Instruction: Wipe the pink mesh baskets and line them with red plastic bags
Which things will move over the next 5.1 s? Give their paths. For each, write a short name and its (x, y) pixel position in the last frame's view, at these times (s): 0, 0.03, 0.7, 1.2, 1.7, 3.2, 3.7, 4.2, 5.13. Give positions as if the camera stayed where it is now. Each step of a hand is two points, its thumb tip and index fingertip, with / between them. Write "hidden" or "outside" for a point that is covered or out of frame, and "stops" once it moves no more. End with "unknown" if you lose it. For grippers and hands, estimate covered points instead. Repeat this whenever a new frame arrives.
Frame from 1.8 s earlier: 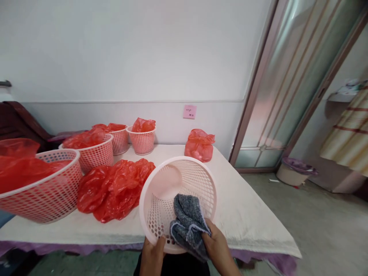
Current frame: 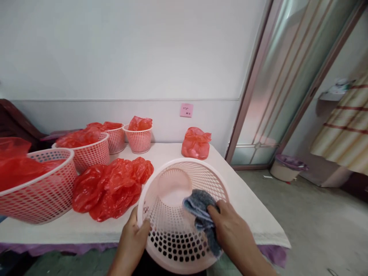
pink mesh basket: (181, 215) (182, 213) (188, 198) (199, 216) (197, 223) (204, 225) (208, 227) (210, 227) (207, 224)
grey cleaning cloth: (202, 215) (205, 213) (204, 217) (184, 228) (189, 201) hidden (193, 203) (190, 206) (182, 214)
left hand: (150, 217)/(150, 202) (149, 215)/(149, 200) (172, 230)/(158, 210) (164, 236)/(160, 216) (159, 229)/(158, 209) (163, 233)/(164, 222) (165, 234)/(165, 216) (166, 232)/(166, 214) (165, 219)/(164, 205)
right hand: (216, 218)/(208, 216) (219, 216)/(210, 211) (212, 224)/(205, 217) (198, 236)/(188, 228) (194, 209)/(190, 207) unknown

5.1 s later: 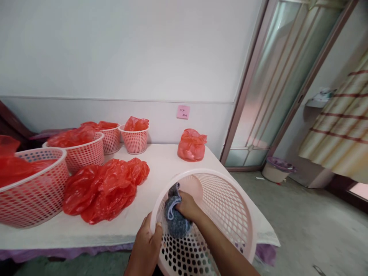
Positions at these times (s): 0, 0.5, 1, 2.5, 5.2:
pink mesh basket: (201, 224) (195, 211) (176, 206) (181, 213) hidden
grey cleaning cloth: (177, 215) (166, 204) (172, 231) (152, 220) (158, 214)
left hand: (160, 219)/(159, 205) (175, 232)/(173, 222) (161, 210)/(160, 193) (136, 216)/(139, 216) unknown
right hand: (176, 204)/(172, 200) (147, 239)/(157, 211) (157, 256)/(160, 251) (148, 231)/(138, 212) (155, 211)/(150, 196)

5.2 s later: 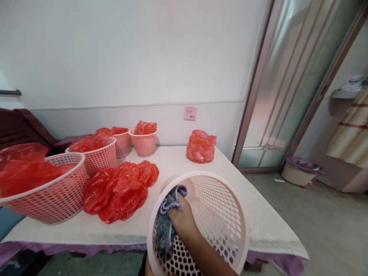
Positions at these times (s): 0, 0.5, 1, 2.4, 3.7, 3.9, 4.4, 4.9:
pink mesh basket: hidden hidden (171, 210) (153, 198) (174, 213) (175, 212) (182, 205) (175, 211)
grey cleaning cloth: (168, 216) (186, 224) (168, 225) (220, 198) (216, 201) (196, 212) (200, 213) (201, 203)
right hand: (165, 213)/(161, 199) (195, 219)/(191, 221) (177, 219)/(165, 214) (230, 194)/(229, 188) (212, 216)/(206, 210) (193, 234)/(189, 216) (186, 231)/(183, 210) (197, 225)/(189, 209)

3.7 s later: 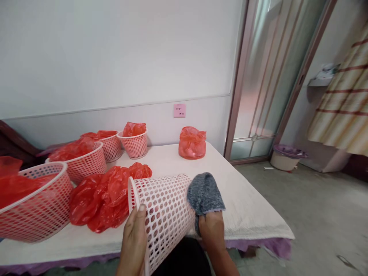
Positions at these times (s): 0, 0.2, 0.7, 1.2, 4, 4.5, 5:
pink mesh basket: (161, 215) (161, 214) (166, 206) (162, 212) (167, 202) (170, 183) (169, 197)
grey cleaning cloth: (205, 196) (184, 211) (186, 212) (186, 202) (206, 202) (182, 223) (221, 194)
left hand: (143, 205)/(146, 204) (148, 195)/(153, 193) (164, 198)/(177, 191) (173, 247)/(175, 240) (150, 194)/(153, 191) (155, 178)/(162, 175) (177, 259)/(182, 235)
right hand: (201, 212)/(195, 206) (181, 233)/(177, 215) (173, 232)/(169, 211) (182, 224)/(173, 209) (197, 220)/(191, 222) (167, 249)/(165, 236) (206, 198)/(212, 185)

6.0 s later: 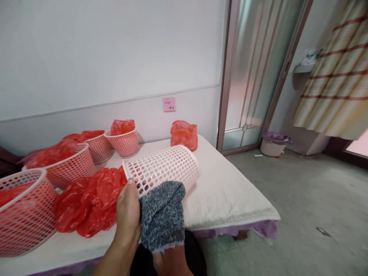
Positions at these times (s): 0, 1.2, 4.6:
pink mesh basket: (162, 175) (153, 221) (201, 170)
grey cleaning cloth: (163, 215) (198, 181) (155, 188)
left hand: (135, 179)/(143, 179) (104, 225)/(99, 225) (211, 175)/(205, 178)
right hand: (155, 239)/(149, 223) (204, 197)/(197, 194) (213, 203)/(223, 193)

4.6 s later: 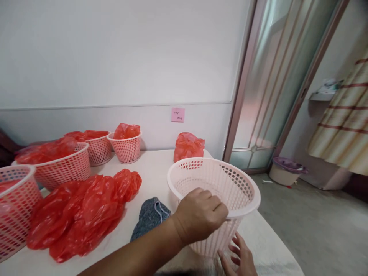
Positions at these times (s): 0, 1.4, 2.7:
pink mesh basket: (212, 203) (197, 167) (189, 151)
grey cleaning cloth: (151, 219) (148, 215) (149, 209)
left hand: (225, 215)/(217, 216) (160, 228)/(167, 216) (164, 221)/(166, 217)
right hand: (219, 244)/(231, 230) (210, 166)/(214, 163) (196, 152)/(202, 144)

